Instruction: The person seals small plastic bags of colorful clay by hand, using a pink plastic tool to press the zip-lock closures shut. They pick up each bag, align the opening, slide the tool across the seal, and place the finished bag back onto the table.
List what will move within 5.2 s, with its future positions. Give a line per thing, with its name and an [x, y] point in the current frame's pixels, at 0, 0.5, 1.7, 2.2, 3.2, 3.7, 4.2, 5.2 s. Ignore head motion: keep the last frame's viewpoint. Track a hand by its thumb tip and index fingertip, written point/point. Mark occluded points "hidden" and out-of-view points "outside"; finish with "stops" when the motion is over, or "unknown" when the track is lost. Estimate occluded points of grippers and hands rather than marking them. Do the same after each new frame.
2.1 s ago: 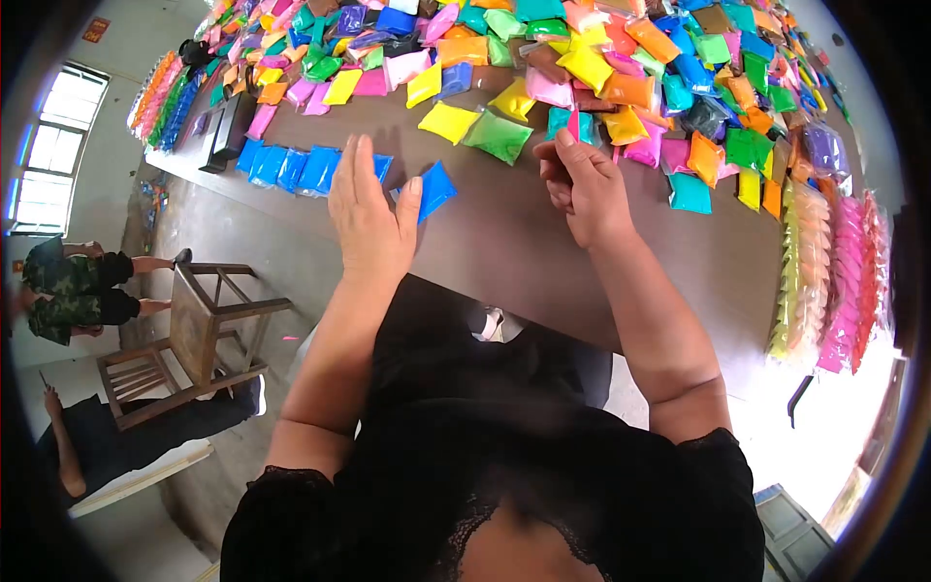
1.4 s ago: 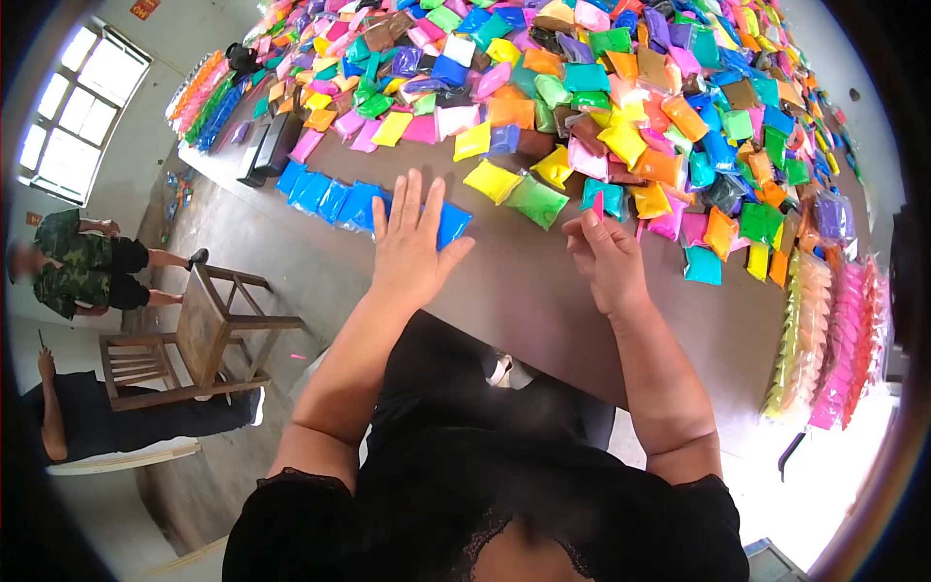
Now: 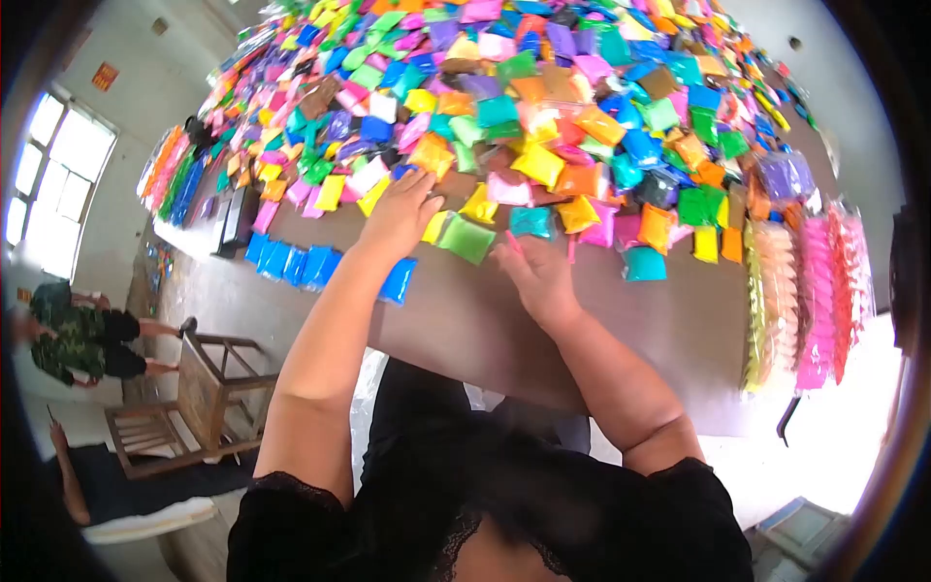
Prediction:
pink plastic sealing tool: [514, 244] [461, 300] [529, 242] [529, 240] [456, 365] [429, 451] [450, 489] [461, 477]
blue clay bag: hidden hidden [481, 310] [494, 324] [408, 371] [383, 451] [412, 487] [388, 461]
left hand: [439, 203]/[431, 177] [570, 137]/[573, 123] [493, 349]/[500, 307] [505, 348]/[497, 307] [412, 394]/[424, 346] [371, 464]/[410, 421] [409, 508]/[414, 448] [388, 480]/[414, 449]
right hand: [498, 252]/[502, 261] [468, 295]/[490, 293] [516, 244]/[521, 259] [508, 241]/[517, 262] [421, 377]/[418, 364] [398, 452]/[393, 438] [410, 490]/[418, 477] [433, 475]/[436, 468]

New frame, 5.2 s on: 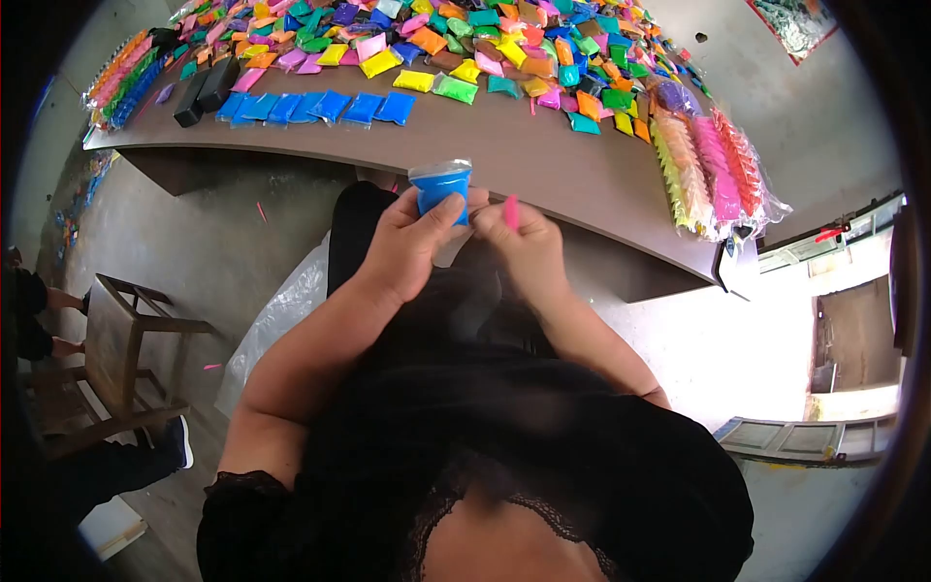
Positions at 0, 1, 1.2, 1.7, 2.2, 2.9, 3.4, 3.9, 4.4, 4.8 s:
pink plastic sealing tool: [511, 214] [508, 198] [510, 197] [514, 199] [496, 200] [497, 199] [512, 184] [510, 192] [510, 182] [500, 196]
blue clay bag: [442, 194] [474, 235] [463, 229] [463, 226] [435, 194] [472, 235] [471, 226] [476, 230] [466, 215] [471, 236]
left hand: [452, 199]/[465, 184] [489, 252]/[487, 244] [479, 241]/[471, 233] [468, 226]/[471, 206] [443, 197]/[456, 172] [487, 255]/[492, 248] [469, 229]/[470, 221] [464, 220]/[475, 223] [458, 217]/[472, 212] [476, 247]/[475, 235]
right hand: [480, 220]/[478, 221] [484, 222]/[481, 212] [485, 216]/[483, 208] [488, 216]/[487, 213] [474, 209]/[472, 213] [477, 223]/[477, 221] [486, 198]/[484, 199] [483, 211]/[484, 213] [487, 193]/[481, 201] [476, 216]/[477, 207]

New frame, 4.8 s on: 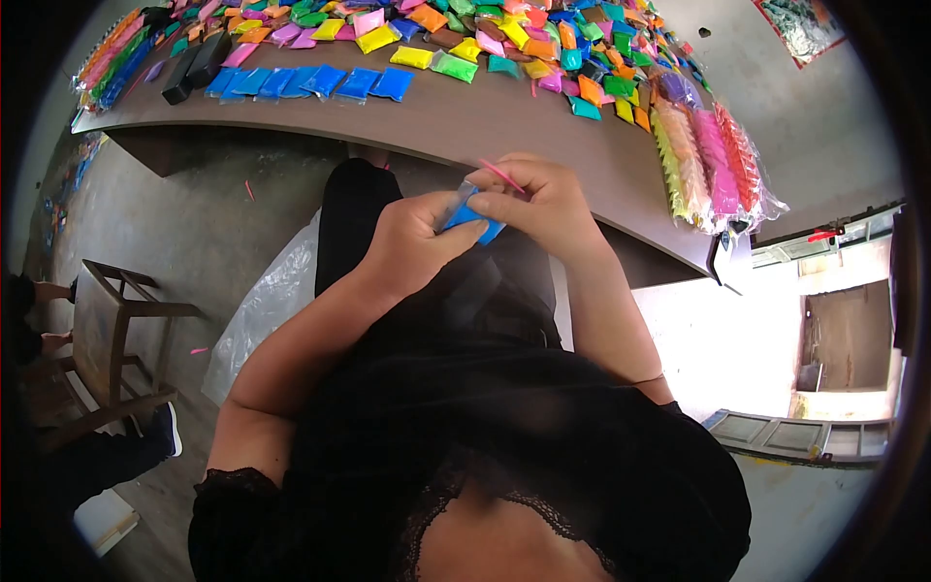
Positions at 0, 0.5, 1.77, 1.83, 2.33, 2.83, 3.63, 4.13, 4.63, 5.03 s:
pink plastic sealing tool: [503, 176] [508, 170] [489, 97] [486, 96] [478, 112] stops
blue clay bag: [471, 217] [456, 208] [462, 109] [460, 109] [458, 112] [458, 111] [460, 113] stops
left hand: [475, 229]/[474, 216] [463, 203]/[471, 188] [463, 124]/[466, 105] [463, 124]/[467, 103] [465, 125]/[466, 110] stops
right hand: [478, 196]/[479, 187] [483, 188]/[476, 182] [500, 102]/[496, 101] [498, 100]/[493, 98] [494, 114]/[482, 115] stops

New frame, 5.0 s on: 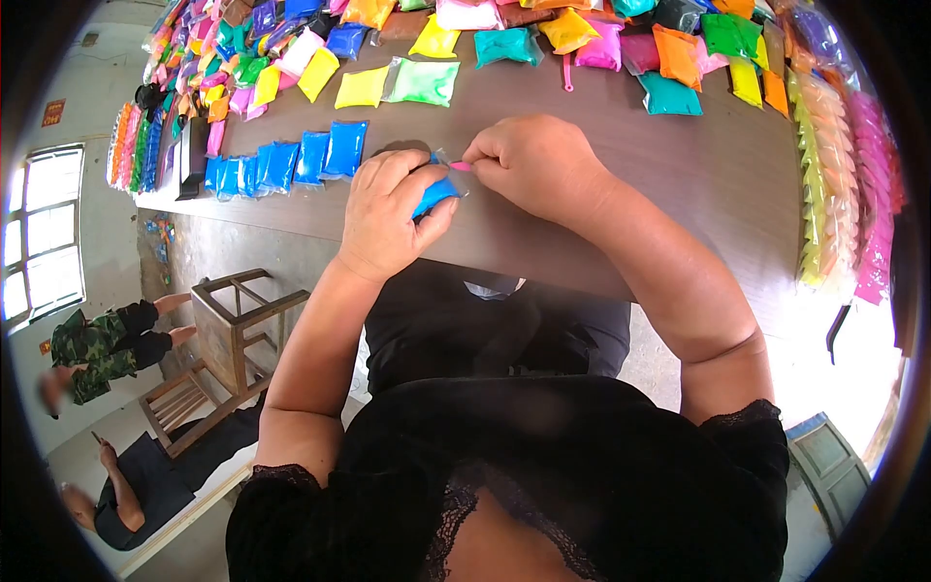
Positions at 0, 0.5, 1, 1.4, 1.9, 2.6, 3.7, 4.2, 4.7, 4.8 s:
pink plastic sealing tool: [461, 166] [454, 167] [454, 161] [458, 156] [464, 170] hidden hidden [472, 174] [471, 182] [467, 184]
right hand: [488, 162]/[477, 164] [485, 167]/[473, 165] [485, 154]/[479, 154] [489, 152]/[482, 153] [487, 164]/[482, 165] [482, 165]/[477, 164] [477, 187]/[479, 186] [492, 166]/[489, 163] [489, 171]/[485, 171] [486, 175]/[482, 174]

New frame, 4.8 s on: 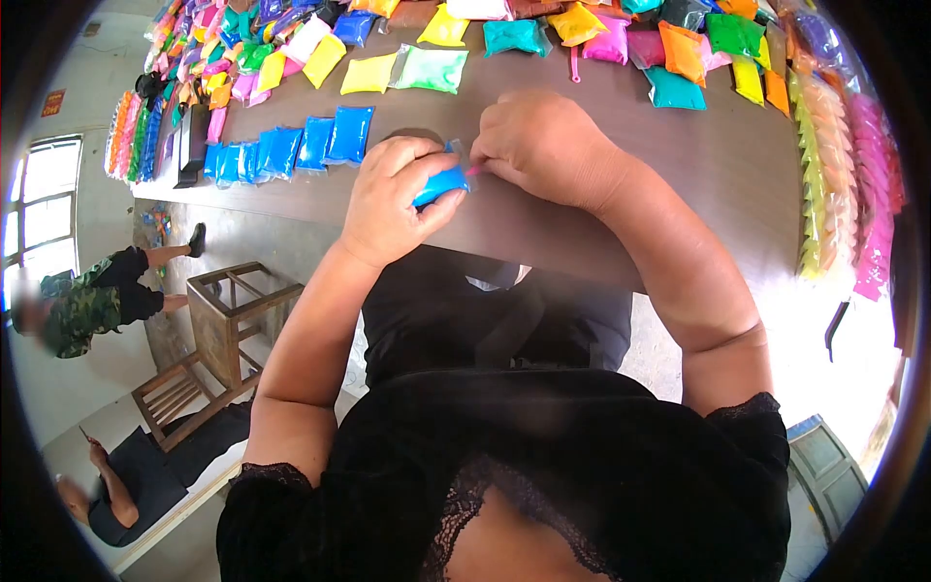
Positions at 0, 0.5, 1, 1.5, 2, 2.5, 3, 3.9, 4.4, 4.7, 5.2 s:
pink plastic sealing tool: [474, 170] [473, 177] [485, 151] [469, 150] [468, 157] [472, 162] [473, 170] hidden hidden hidden [470, 173]
right hand: [493, 162]/[489, 160] [491, 168]/[486, 165] [507, 150]/[506, 149] [488, 145]/[485, 144] [490, 153]/[485, 148] [495, 157]/[495, 154] [495, 162]/[495, 161] [491, 180]/[486, 177] [482, 181]/[477, 177] [484, 184]/[477, 181] [495, 167]/[489, 168]

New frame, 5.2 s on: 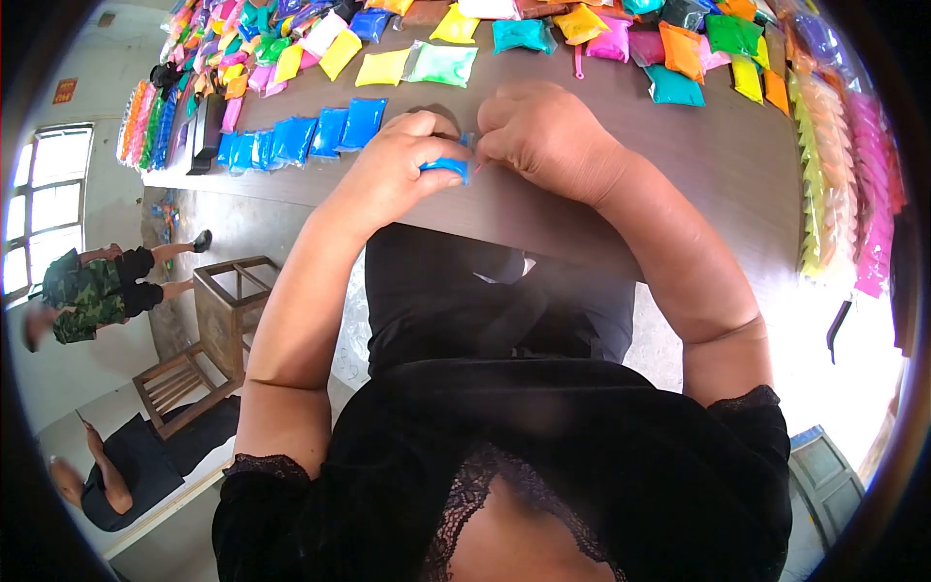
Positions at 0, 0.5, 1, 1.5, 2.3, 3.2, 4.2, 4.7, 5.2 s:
left hand: [455, 184]/[465, 159] [453, 183]/[461, 157] [451, 183]/[463, 157] [452, 184]/[459, 158] [450, 182]/[460, 155] [454, 186]/[461, 160] [457, 183]/[472, 143] [456, 185]/[467, 137] [452, 184]/[461, 144]

